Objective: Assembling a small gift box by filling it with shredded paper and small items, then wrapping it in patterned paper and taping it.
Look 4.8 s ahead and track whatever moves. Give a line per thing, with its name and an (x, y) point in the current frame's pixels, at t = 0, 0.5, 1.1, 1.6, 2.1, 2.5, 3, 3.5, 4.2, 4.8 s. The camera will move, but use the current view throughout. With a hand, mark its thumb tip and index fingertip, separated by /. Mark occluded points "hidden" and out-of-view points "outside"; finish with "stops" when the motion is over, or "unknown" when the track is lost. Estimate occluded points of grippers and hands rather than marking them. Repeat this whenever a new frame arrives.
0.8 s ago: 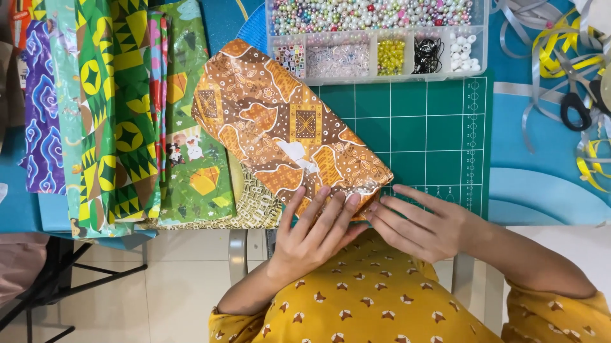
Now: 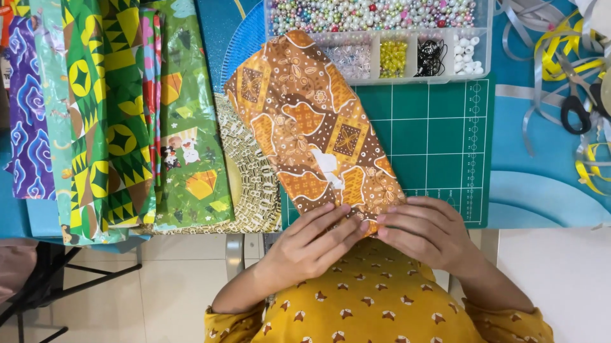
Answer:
roll of clear tape with blue core: (606, 92) (606, 92) (606, 92) outside (480, 212) (387, 216) (397, 219) (393, 217) (430, 209) (428, 218)
left hand: (354, 231)/(364, 223) (362, 227)/(366, 218) (370, 225)/(371, 217) (378, 217)/(374, 222) (379, 222)/(368, 214) (382, 221)/(374, 195) (370, 213)/(395, 197) (373, 218)/(392, 192) (405, 238)/(428, 233) (420, 252)/(416, 246)
right hand: (376, 232)/(379, 226) (372, 226)/(375, 206) (381, 229)/(386, 203) (608, 108)/outside (514, 254)/(532, 230) (392, 268)/(399, 242) (415, 272)/(416, 221) (405, 260)/(423, 227) (445, 232)/(461, 209) (445, 237)/(437, 220)

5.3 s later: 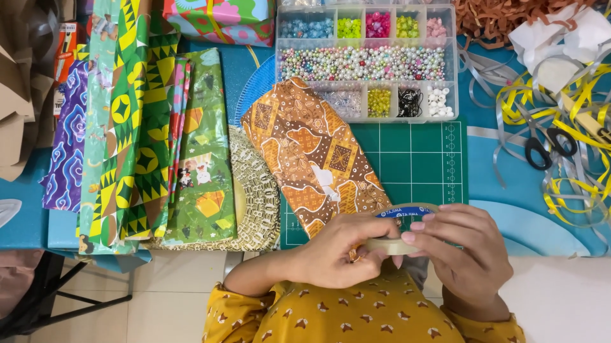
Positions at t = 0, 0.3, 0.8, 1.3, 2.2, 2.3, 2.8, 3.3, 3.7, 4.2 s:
roll of clear tape with blue core: (403, 230) (402, 230) (403, 231) (403, 232) (389, 238) (384, 256) (378, 232) (376, 228) (375, 230) (390, 256)
left hand: (374, 255)/(394, 260) (373, 258)/(381, 262) (378, 252)/(387, 267) (379, 250)/(387, 266) (390, 311)/(401, 210) (383, 329)/(401, 199) (401, 272)/(397, 192) (401, 264)/(397, 191) (400, 263)/(413, 208) (414, 304)/(411, 229)
right hand: (414, 249)/(408, 235) (410, 251)/(404, 236) (406, 253)/(404, 237) (405, 253)/(402, 239) (427, 248)/(417, 245) (425, 247)/(413, 245) (425, 252)/(425, 241) (413, 242)/(410, 238) (407, 247)/(410, 232) (419, 262)/(420, 246)

